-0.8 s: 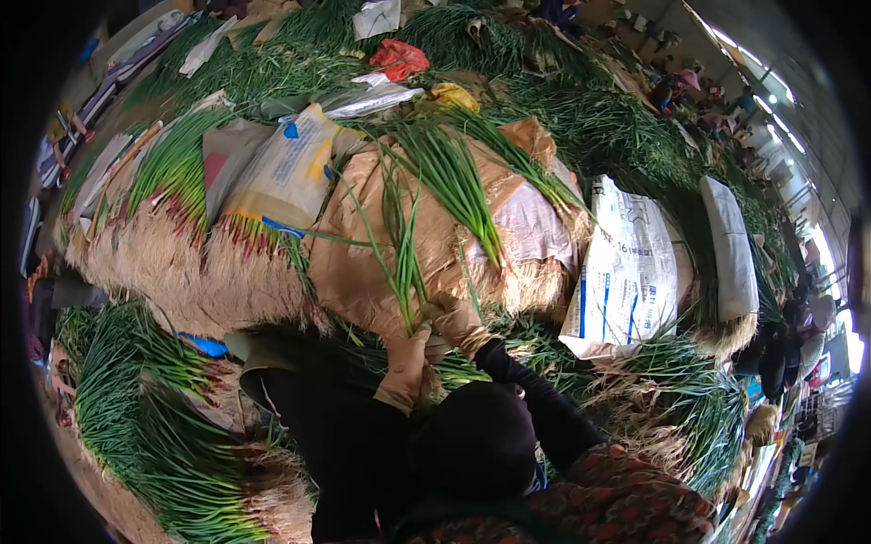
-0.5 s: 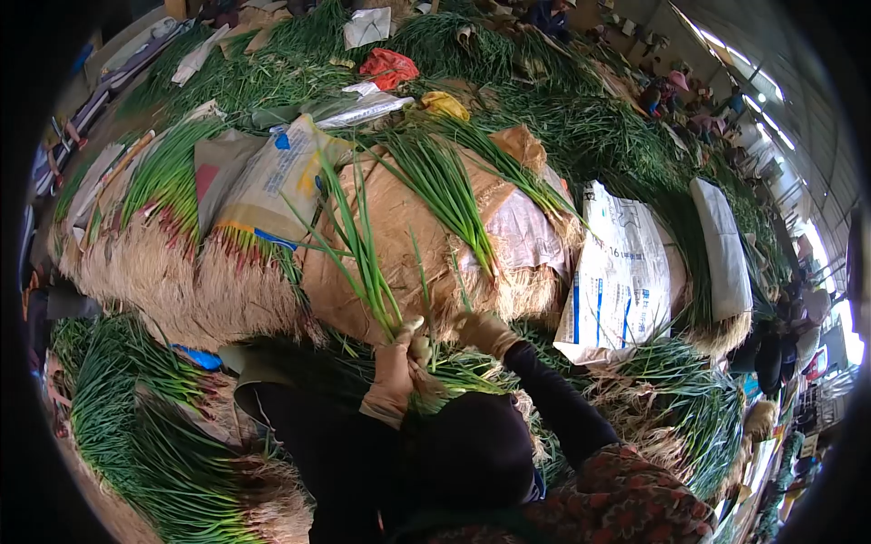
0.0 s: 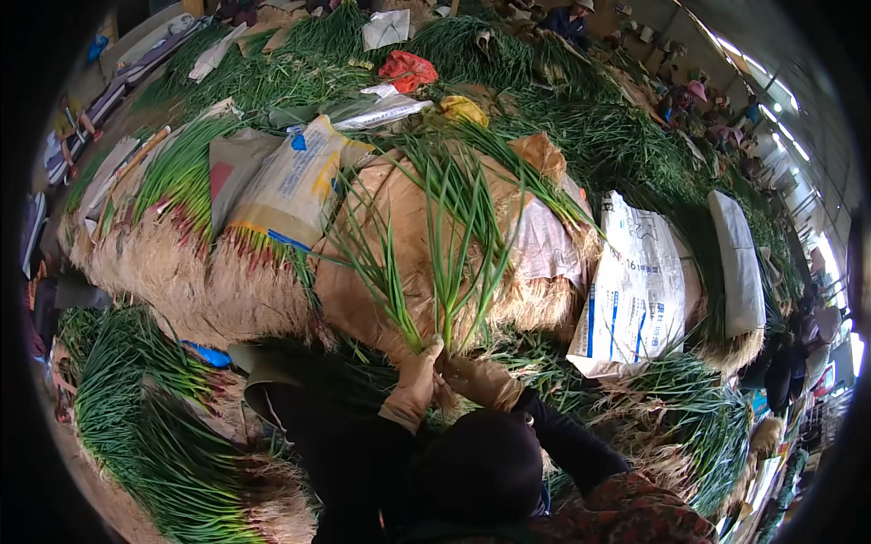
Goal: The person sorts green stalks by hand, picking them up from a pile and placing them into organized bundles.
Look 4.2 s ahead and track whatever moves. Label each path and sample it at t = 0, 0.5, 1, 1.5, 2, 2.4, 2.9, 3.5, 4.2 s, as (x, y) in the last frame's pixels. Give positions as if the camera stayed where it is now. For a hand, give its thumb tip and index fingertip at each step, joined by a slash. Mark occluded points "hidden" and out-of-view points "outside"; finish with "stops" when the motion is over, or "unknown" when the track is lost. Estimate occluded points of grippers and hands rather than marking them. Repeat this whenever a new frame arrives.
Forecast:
bunch of green onions: (399, 310) (399, 322) (394, 325) (397, 315) (371, 322) (387, 315) (424, 327) (387, 313) (399, 316)
few green onion stalks: (453, 279) (449, 281) (447, 266) (447, 243) hidden hidden hidden hidden hidden
left hand: (436, 342)/(444, 346) (438, 343)/(448, 348) (436, 344)/(451, 354) (430, 333)/(444, 348) (409, 348)/(418, 339) (420, 350)/(430, 345) (447, 358)/(453, 359) (418, 335)/(426, 326) (432, 342)/(437, 342)
right hand: (455, 374)/(454, 361) (451, 335)/(450, 332) (454, 329)/(446, 326) (471, 310)/(466, 316) (316, 234)/(311, 198) (490, 341)/(490, 342) (448, 336)/(449, 336) (470, 306)/(473, 300) (457, 326)/(455, 315)

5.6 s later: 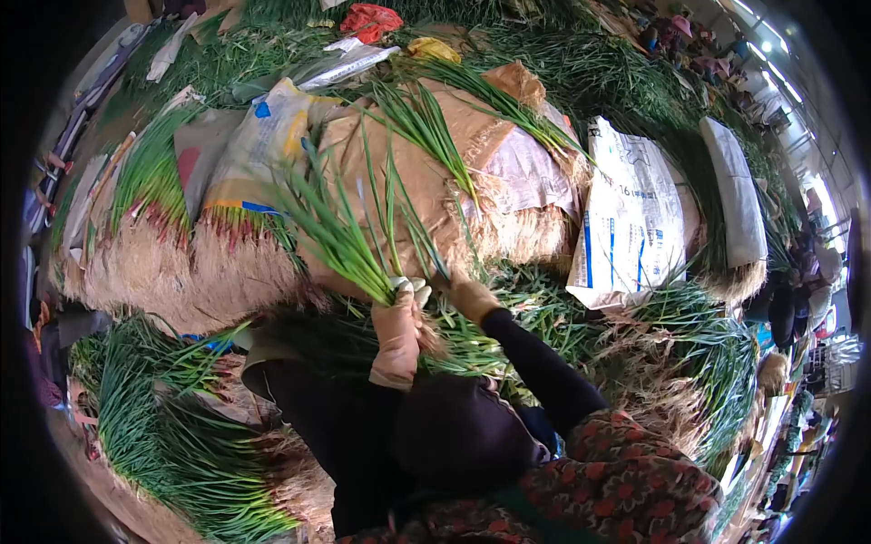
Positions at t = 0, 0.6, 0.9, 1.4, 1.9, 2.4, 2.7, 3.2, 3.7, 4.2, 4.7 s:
bunch of green onions: (365, 269) (365, 271) (376, 270) (373, 270) (376, 268) (372, 265) (367, 263) (394, 265) (404, 266) stops
left hand: (408, 282)/(408, 282) (395, 281)/(405, 283) (410, 285)/(421, 281) (402, 287)/(414, 286) (404, 283)/(414, 286) (400, 282)/(410, 287) (401, 283)/(410, 275) (423, 291)/(430, 291) (430, 292)/(440, 295) (423, 288)/(441, 293) (426, 291)/(435, 298)
right hand: (451, 301)/(455, 299) (425, 287)/(426, 282) (469, 223)/(478, 223) (477, 216)/(483, 213) (473, 214)/(469, 204) (452, 246)/(446, 235) (457, 200)/(461, 195) (433, 266)/(426, 262) (434, 252)/(430, 264) (444, 244)/(434, 248) (440, 276)/(443, 264)

